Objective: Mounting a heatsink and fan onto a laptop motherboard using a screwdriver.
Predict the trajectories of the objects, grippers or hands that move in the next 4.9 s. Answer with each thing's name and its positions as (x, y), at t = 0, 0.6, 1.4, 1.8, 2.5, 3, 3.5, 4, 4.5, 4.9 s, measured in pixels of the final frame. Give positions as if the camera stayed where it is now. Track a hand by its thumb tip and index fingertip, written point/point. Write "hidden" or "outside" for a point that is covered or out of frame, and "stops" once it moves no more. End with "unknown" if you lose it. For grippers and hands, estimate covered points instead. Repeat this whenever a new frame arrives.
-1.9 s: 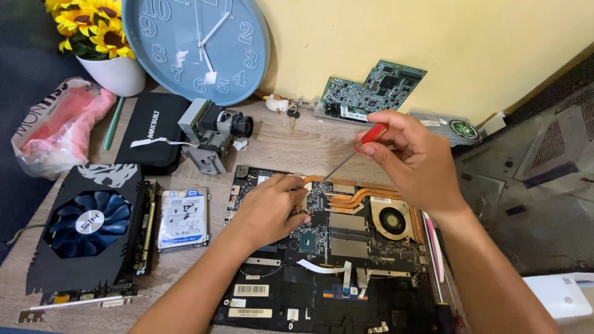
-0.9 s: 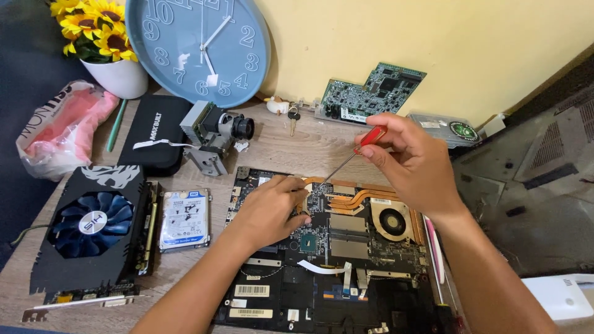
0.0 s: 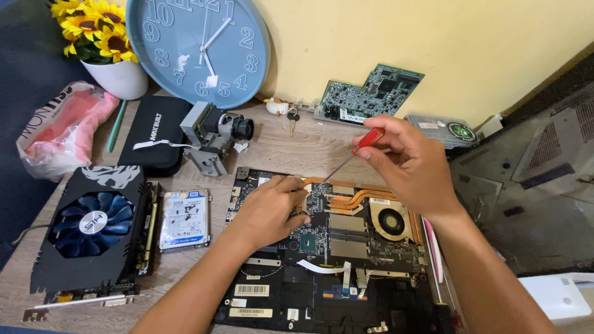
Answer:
right hand: (363, 153)/(365, 124) (364, 151)/(366, 122) (362, 149)/(364, 122) (356, 154)/(354, 128) (360, 151)/(360, 121) (357, 148)/(356, 121) stops

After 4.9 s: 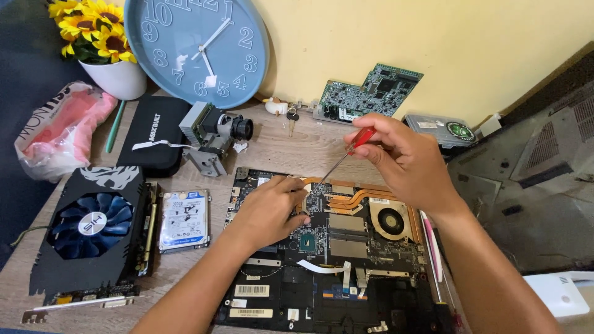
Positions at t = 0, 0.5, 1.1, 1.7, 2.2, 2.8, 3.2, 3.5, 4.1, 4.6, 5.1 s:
red-handled screwdriver: (346, 154) (348, 154) (347, 153) (341, 154) (342, 150) (342, 150) (340, 151) (342, 150) (337, 151) stops
right hand: (359, 148)/(354, 124) (359, 148)/(355, 123) (360, 147)/(355, 120) (350, 149)/(344, 118) (345, 147)/(347, 108) (349, 137)/(345, 113) (353, 138)/(346, 112) (357, 136)/(355, 104) (349, 138)/(342, 114) (346, 139)/(337, 114) (350, 136)/(341, 109)

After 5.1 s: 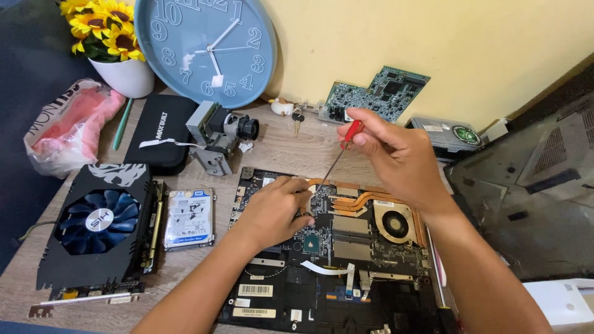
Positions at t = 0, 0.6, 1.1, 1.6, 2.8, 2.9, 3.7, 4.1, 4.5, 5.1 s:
red-handled screwdriver: (342, 150) (343, 150) (340, 152) (457, 164) (463, 216) (462, 216) (462, 217) (499, 194) (492, 200) (487, 200)
left hand: (307, 222)/(308, 197) (307, 221)/(308, 197) (307, 222)/(307, 198) (305, 214)/(300, 185) (324, 184)/(323, 177) (325, 184)/(325, 183) (323, 183)/(328, 184) (347, 192)/(349, 178) (370, 199)/(361, 184) (302, 172)/(307, 159)
right hand: (357, 138)/(348, 110) (355, 137)/(349, 109) (355, 140)/(350, 114) (489, 161)/(495, 137) (511, 217)/(517, 205) (511, 217)/(516, 205) (510, 218)/(517, 207) (552, 189)/(565, 176) (540, 192)/(552, 179) (535, 193)/(547, 181)

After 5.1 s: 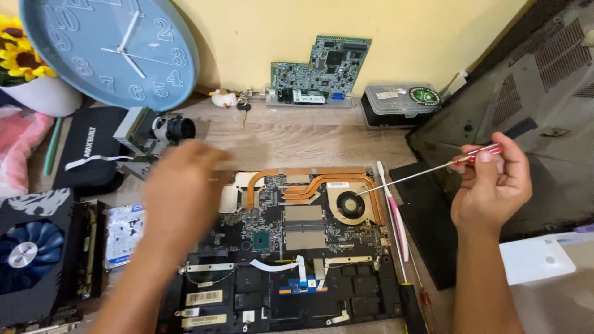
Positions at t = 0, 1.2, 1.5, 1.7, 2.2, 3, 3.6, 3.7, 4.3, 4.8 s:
red-handled screwdriver: (438, 167) (433, 169) (432, 170) (433, 170) (435, 170) (509, 221) (496, 253) (498, 253) (492, 249) (476, 249)
left hand: (227, 171)/(231, 156) (93, 221)/(106, 226) (98, 231)/(105, 235) (89, 233)/(97, 238) (93, 230)/(100, 233) (324, 230)/(330, 220) (345, 248)/(343, 242) (346, 250)/(343, 240) (345, 250)/(342, 238) (341, 247)/(342, 238)
right hand: (483, 152)/(495, 138) (477, 154)/(487, 139) (476, 156)/(486, 140) (476, 155)/(487, 139) (478, 155)/(487, 138) outside/(587, 197) (593, 267)/outside (593, 268)/outside (584, 262)/outside (560, 269)/(586, 245)

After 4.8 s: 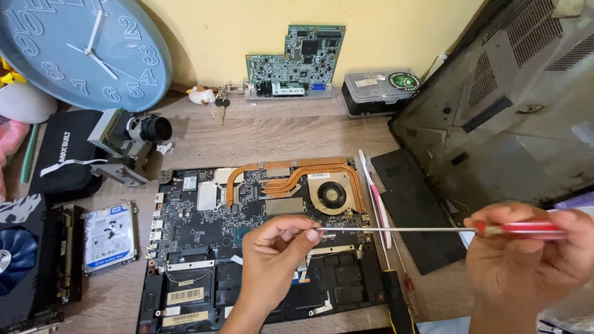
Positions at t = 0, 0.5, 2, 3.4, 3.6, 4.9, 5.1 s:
red-handled screwdriver: (450, 229) (469, 203) (420, 186) (385, 168) (385, 169) (378, 172) (381, 173)
tiny screw: (318, 228) (346, 210) (352, 208) hidden hidden hidden hidden
left hand: (314, 235)/(315, 226) (327, 228)/(328, 201) (335, 248)/(327, 211) (375, 185)/(380, 179) (378, 191)/(381, 179) (372, 187)/(380, 174) (371, 189)/(375, 183)
right hand: (530, 243)/(555, 217) (550, 202)/(564, 185) (448, 173)/(464, 154) (377, 166)/(379, 144) (371, 166)/(379, 152) (393, 158)/(383, 139) (380, 161)/(387, 141)

